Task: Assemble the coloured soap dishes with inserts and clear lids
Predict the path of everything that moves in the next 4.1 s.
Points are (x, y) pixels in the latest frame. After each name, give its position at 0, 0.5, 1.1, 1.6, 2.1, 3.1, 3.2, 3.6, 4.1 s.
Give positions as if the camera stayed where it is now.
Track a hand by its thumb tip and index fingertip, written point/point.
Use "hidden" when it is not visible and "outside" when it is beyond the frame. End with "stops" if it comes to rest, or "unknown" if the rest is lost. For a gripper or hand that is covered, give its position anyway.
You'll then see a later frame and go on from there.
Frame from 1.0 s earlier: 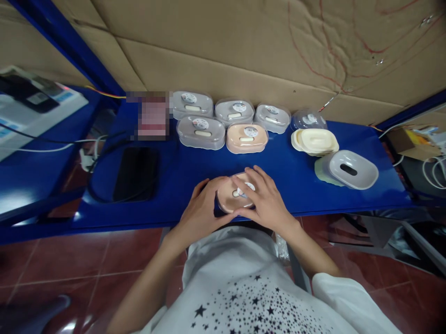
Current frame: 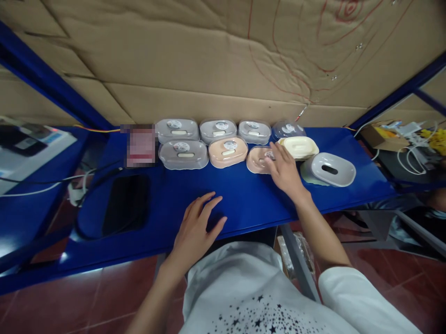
cream oval insert: (300, 147) (301, 145) (239, 195) (231, 201) (240, 204) (237, 204) (238, 203) (236, 205) (233, 204)
grey slotted soap dish: (334, 170) (334, 170) (334, 170) (333, 167) (240, 205) (238, 204) stops
clear lid with sticker: (289, 130) (289, 130) (289, 130) (289, 130) (289, 130) (289, 127) (282, 136) (238, 200) (236, 200)
left hand: (221, 217)/(220, 199) (223, 217)/(224, 203) (238, 231)/(237, 210) (223, 221)/(221, 215) (228, 226)/(225, 195) (230, 225)/(230, 203) (231, 225)/(229, 200) (234, 226)/(218, 191) (229, 226)/(222, 194)
right hand: (268, 159)/(271, 144) (296, 155)/(295, 153) (244, 220)/(236, 215) (330, 181)/(326, 173) (251, 222)/(237, 221) (289, 119)/(298, 120) unknown

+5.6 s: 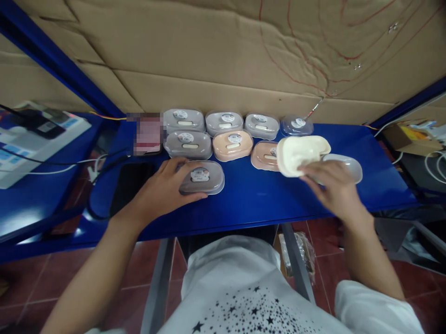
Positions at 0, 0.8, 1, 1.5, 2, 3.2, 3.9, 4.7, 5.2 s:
grey slotted soap dish: (200, 178) (188, 173) stops
clear lid with sticker: (200, 175) (188, 170) stops
cream oval insert: (298, 156) (239, 199) (238, 199) (236, 195) hidden (236, 196) (236, 195) (235, 195) hidden
grey slotted soap dish: (346, 168) (346, 168) (346, 168) (341, 166) (249, 193) (236, 197) stops
clear lid with sticker: (297, 124) (297, 124) (297, 124) (297, 124) (297, 124) (296, 124) (294, 124) (251, 182) (236, 192)
left hand: (205, 191)/(202, 165) (203, 197)/(202, 173) (228, 221)/(232, 203) (225, 215)/(228, 205) (237, 214)/(236, 184) (229, 213)/(228, 197) (230, 213)/(229, 196) (231, 214)/(220, 183) (225, 213)/(222, 184)
right hand: (303, 178)/(298, 170) (278, 193)/(268, 182) (309, 159)/(307, 151) (328, 173)/(332, 169) (241, 218)/(231, 206) (291, 134)/(306, 113) (286, 128)/(301, 112) (245, 203)/(250, 167) (221, 219)/(225, 187)

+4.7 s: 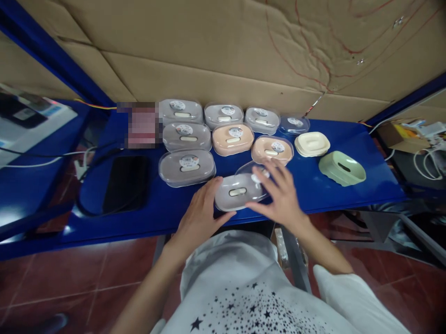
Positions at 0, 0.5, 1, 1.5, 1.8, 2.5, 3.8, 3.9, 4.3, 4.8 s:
grey slotted soap dish: (238, 192) (237, 193) (244, 172) (239, 167) stops
clear lid with sticker: (254, 178) (238, 188) (244, 169) (239, 165) stops
cream oval insert: (312, 143) (312, 143) (312, 143) (315, 144) (309, 168) (254, 198) (253, 203) (253, 203) (252, 202) hidden
green slotted soap dish: (343, 168) (343, 168) (343, 168) (343, 168) (343, 168) (347, 165) (253, 203) (253, 203) (252, 204) (250, 207)
clear lid with sticker: (294, 123) (294, 123) (294, 123) (294, 123) (294, 123) (294, 123) (294, 123) (294, 124) (311, 130) (251, 202)
left hand: (232, 210)/(223, 179) (227, 209)/(224, 179) (231, 208)/(227, 182) (230, 206)/(231, 188) (241, 221)/(244, 198) (240, 217)/(246, 204) (242, 222)/(245, 200) (242, 222)/(244, 201) (243, 222)/(243, 191) (245, 224)/(244, 190)
right hand: (247, 199)/(254, 162) (223, 215)/(227, 183) (243, 184)/(254, 156) (307, 146)/(303, 144) (290, 181)/(291, 172) (343, 176)/(342, 169) (294, 135)/(294, 118) (292, 132)/(293, 118) (310, 156)/(318, 133) (263, 220)/(258, 203)

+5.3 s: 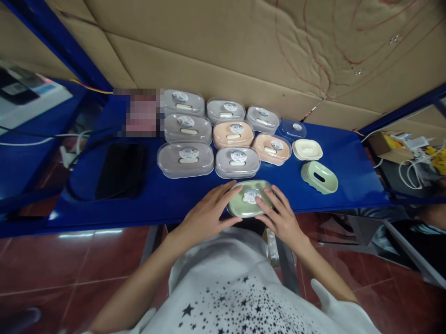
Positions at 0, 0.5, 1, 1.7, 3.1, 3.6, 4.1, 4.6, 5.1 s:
green slotted soap dish: (249, 199) (254, 200) (277, 169) stops
clear lid with sticker: (249, 196) (255, 197) (277, 166) stops
cream oval insert: (307, 149) (307, 149) (307, 149) (307, 149) (275, 198) (246, 192) (243, 197) (246, 195) (247, 196)
green slotted soap dish: (319, 177) (319, 177) (319, 177) (323, 183) (250, 196) (246, 192) (243, 198) (246, 196) (247, 197)
clear lid with sticker: (293, 129) (293, 129) (293, 129) (293, 129) (293, 129) (293, 129) (293, 129) (305, 146) (264, 189)
left hand: (239, 217)/(242, 187) (239, 220)/(242, 188) (237, 215)/(242, 190) (238, 216)/(244, 197) (236, 217)/(238, 201) (239, 214)/(241, 197) (233, 217)/(236, 202) (232, 213)/(236, 200) (234, 217)/(232, 182)
right hand: (258, 216)/(256, 201) (266, 215)/(264, 207) (287, 182)/(285, 165) (311, 192)/(314, 184) (262, 221)/(254, 214) (264, 205)/(255, 190) (285, 190)/(276, 176) (296, 155)/(304, 144) (263, 211)/(269, 193)

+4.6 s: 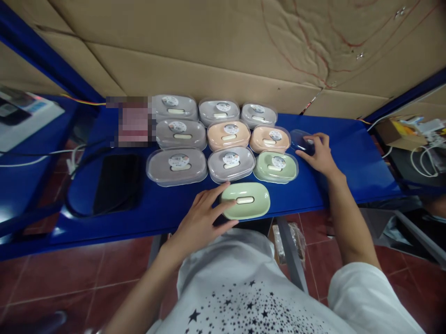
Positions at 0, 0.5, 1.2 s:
clear lid with sticker: (305, 141) (262, 193) (246, 201)
left hand: (233, 218)/(236, 204) (235, 222)/(230, 187) (236, 222)/(233, 188)
right hand: (296, 152)/(304, 139) (264, 215)/(268, 197) (246, 222)/(242, 207)

